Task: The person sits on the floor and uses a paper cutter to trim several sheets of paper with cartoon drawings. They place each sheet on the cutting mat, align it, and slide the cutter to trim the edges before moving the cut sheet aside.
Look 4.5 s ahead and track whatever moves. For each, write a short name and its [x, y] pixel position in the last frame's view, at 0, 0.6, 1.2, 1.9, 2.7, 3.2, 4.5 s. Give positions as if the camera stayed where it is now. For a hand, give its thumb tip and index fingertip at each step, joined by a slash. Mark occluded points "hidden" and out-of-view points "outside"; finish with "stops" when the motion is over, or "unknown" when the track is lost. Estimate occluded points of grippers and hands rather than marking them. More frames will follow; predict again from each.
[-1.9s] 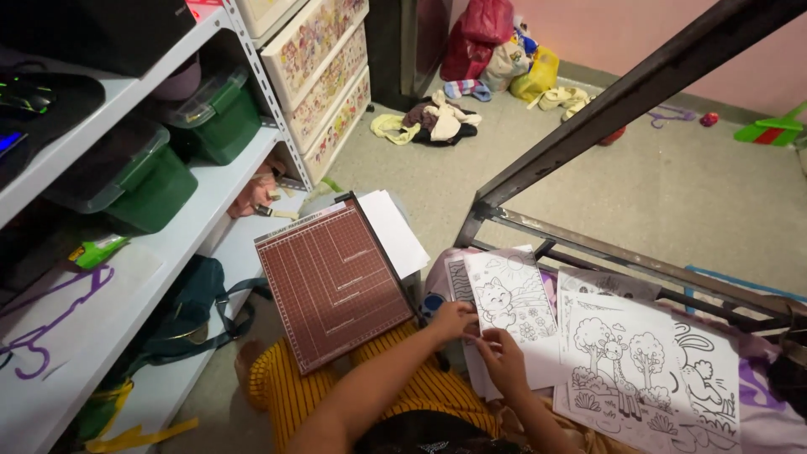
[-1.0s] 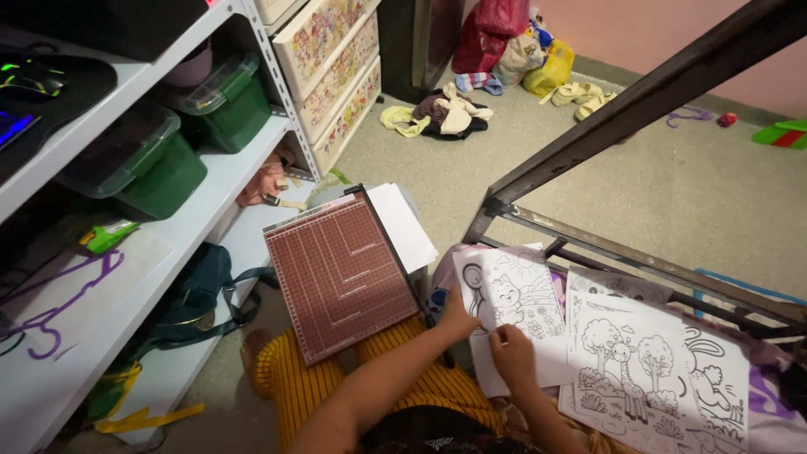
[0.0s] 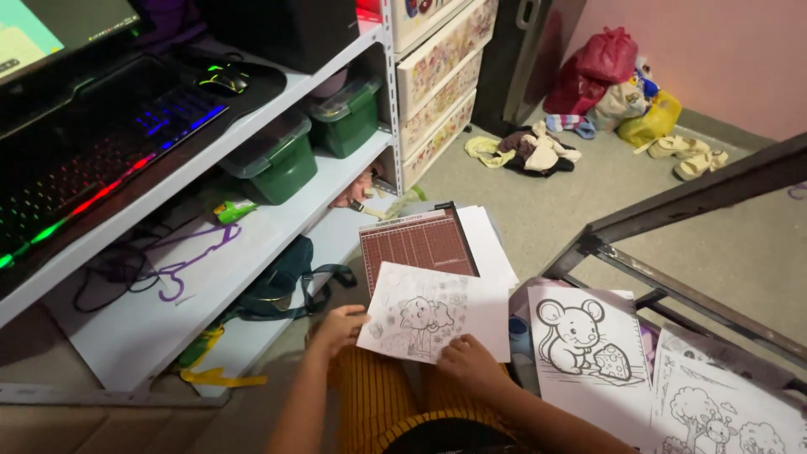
cat coloring page: [435, 314] [427, 292] [435, 294] [447, 268] [440, 257] stops
brown paper cutter with black blade arm: [420, 259] [419, 275] [420, 282] [425, 275] stops
left hand: [371, 318]/[365, 308] [388, 330]/[372, 314] [395, 334]/[371, 310] [423, 302]/[404, 271] [419, 280]/[397, 258] [416, 263]/[392, 237] [414, 260]/[388, 233]
right hand: [455, 373]/[437, 363] [505, 371]/[511, 362] [565, 257]/[542, 246] [445, 317]/[442, 295] [440, 297]/[440, 280] [438, 297]/[437, 278] [434, 297]/[435, 274]

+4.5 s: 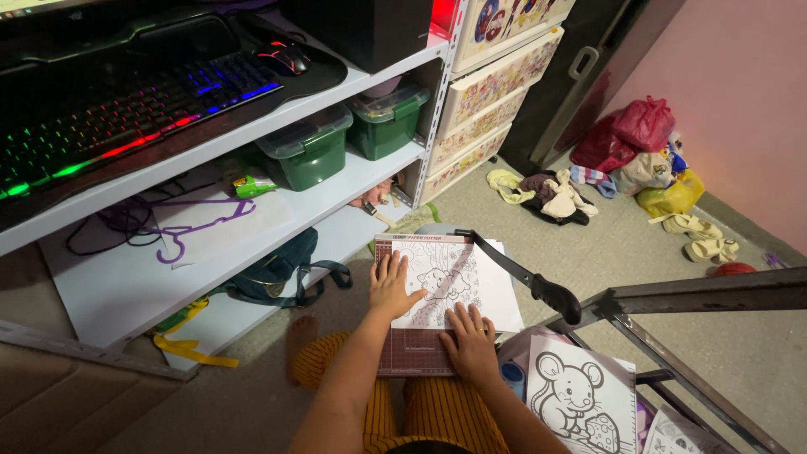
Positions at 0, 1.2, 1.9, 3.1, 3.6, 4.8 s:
left hand: [427, 288]/[406, 254] [429, 290]/[406, 254] [429, 290]/[406, 254] [446, 307]/[425, 268] [437, 292]/[421, 260] [434, 293]/[414, 258]
right hand: [441, 333]/[447, 308] [442, 332]/[449, 308] [441, 333]/[445, 309] [441, 332]/[445, 308] [441, 332]/[446, 308] [594, 277]/[576, 261]

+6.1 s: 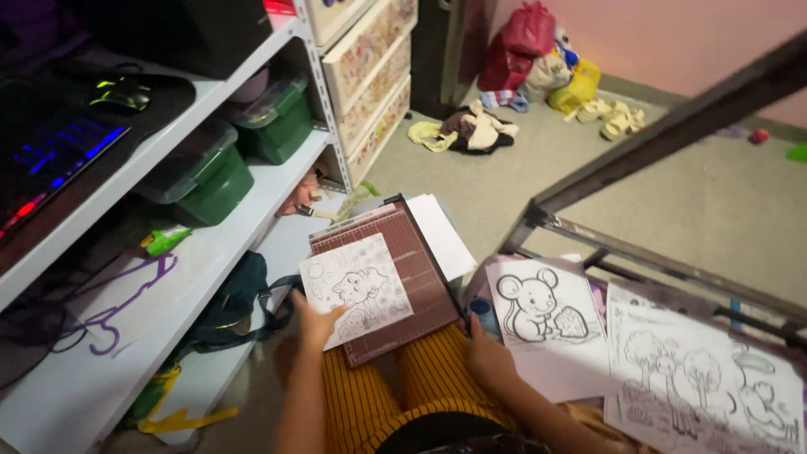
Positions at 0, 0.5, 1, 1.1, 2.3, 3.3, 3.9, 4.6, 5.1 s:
cat coloring page: [357, 289] [409, 334] [646, 361] [657, 365] [618, 297] stops
mouse coloring page: [552, 323] [552, 323] [552, 323] [552, 323] [551, 325] [421, 320] [413, 310] [415, 312] [416, 295]
left hand: [348, 306]/[291, 290] [337, 355]/[364, 338] [381, 372]/[376, 336] [377, 374]/[372, 337] [392, 383]/[386, 348] [351, 340]/[333, 323] [352, 333]/[326, 320] [358, 334]/[333, 318] [357, 328]/[354, 301]
right hand: [470, 350]/[476, 312] [463, 331]/[455, 285] [707, 380]/[693, 369] [716, 385]/[707, 376] [502, 324]/[514, 328] [432, 369]/[418, 363] [469, 355]/[475, 341] [474, 261]/[486, 230] [475, 305]/[485, 288]

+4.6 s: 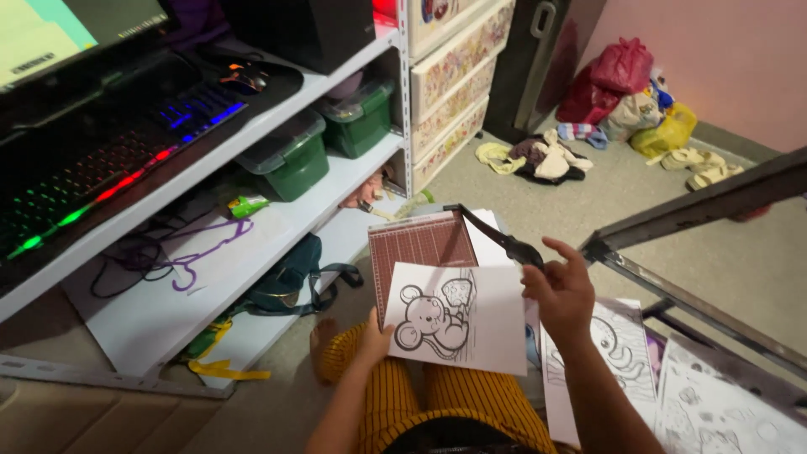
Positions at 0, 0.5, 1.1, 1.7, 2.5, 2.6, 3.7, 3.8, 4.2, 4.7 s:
mouse coloring page: [455, 317] [461, 298] [461, 260] [455, 254] stops
left hand: [396, 324]/[376, 305] [398, 317]/[400, 291] [428, 279]/[415, 254] [422, 276]/[406, 251] [418, 277]/[403, 254] [416, 277]/[403, 254] [426, 282]/[409, 257] [427, 284]/[408, 257] stops
right hand: [528, 270]/[546, 242] [517, 323]/[530, 309] [452, 291]/[454, 268] [442, 281]/[442, 263] stops

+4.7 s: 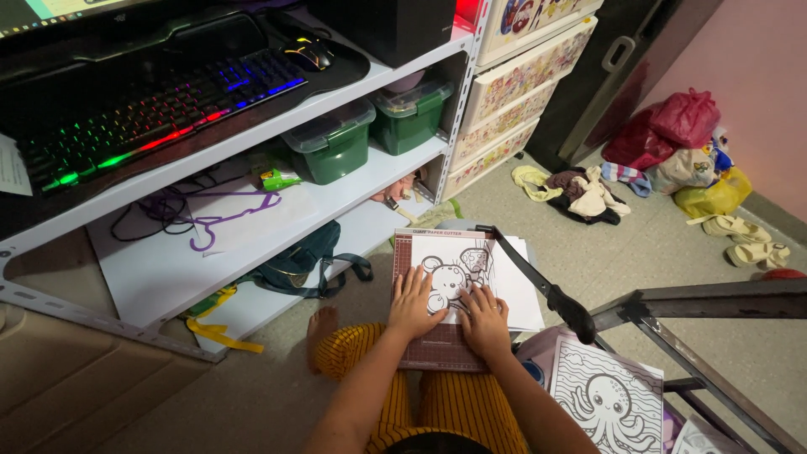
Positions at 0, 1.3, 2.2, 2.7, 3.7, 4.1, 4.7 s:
mouse coloring page: [473, 281] [474, 281] [473, 283] [467, 283] [453, 287] [423, 297] [600, 432]
left hand: [450, 312]/[430, 274] [451, 317]/[438, 282] [450, 309]/[440, 279] [445, 311]/[436, 280] [434, 309]/[398, 277] [368, 300]/[360, 278] [468, 387]/[477, 345]
right hand: [458, 310]/[459, 290] [457, 310]/[458, 291] [459, 310]/[460, 291] [546, 301]/[567, 287] [501, 404]/[510, 382] [477, 367]/[496, 343] [645, 431]/[648, 429]

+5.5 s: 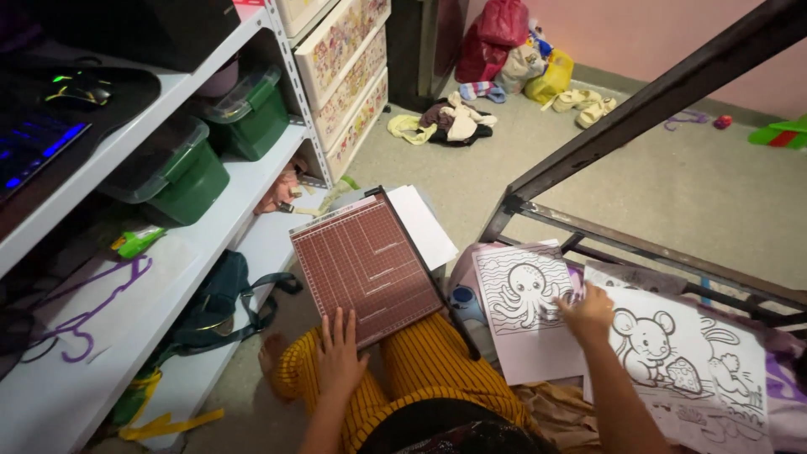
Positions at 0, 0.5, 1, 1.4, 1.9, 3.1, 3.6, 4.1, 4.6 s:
octopus coloring page: [532, 310] [513, 323] [515, 324] [507, 348] [508, 382] [508, 382] [511, 372] [515, 364] [505, 386]
left hand: [367, 353]/[351, 310] [365, 354]/[352, 312] [370, 356]/[351, 312] [375, 352]/[351, 314] [372, 347]/[328, 315] [364, 346]/[325, 318] [362, 345]/[322, 319] [359, 341]/[319, 321] [356, 340]/[319, 324]
right hand: [550, 298]/[585, 283] [539, 305]/[576, 299] [485, 318]/[514, 300] [481, 326]/[511, 300] [479, 328]/[512, 308] [482, 329]/[508, 306] [485, 324]/[509, 304] [490, 325]/[505, 310] [498, 317]/[504, 323]

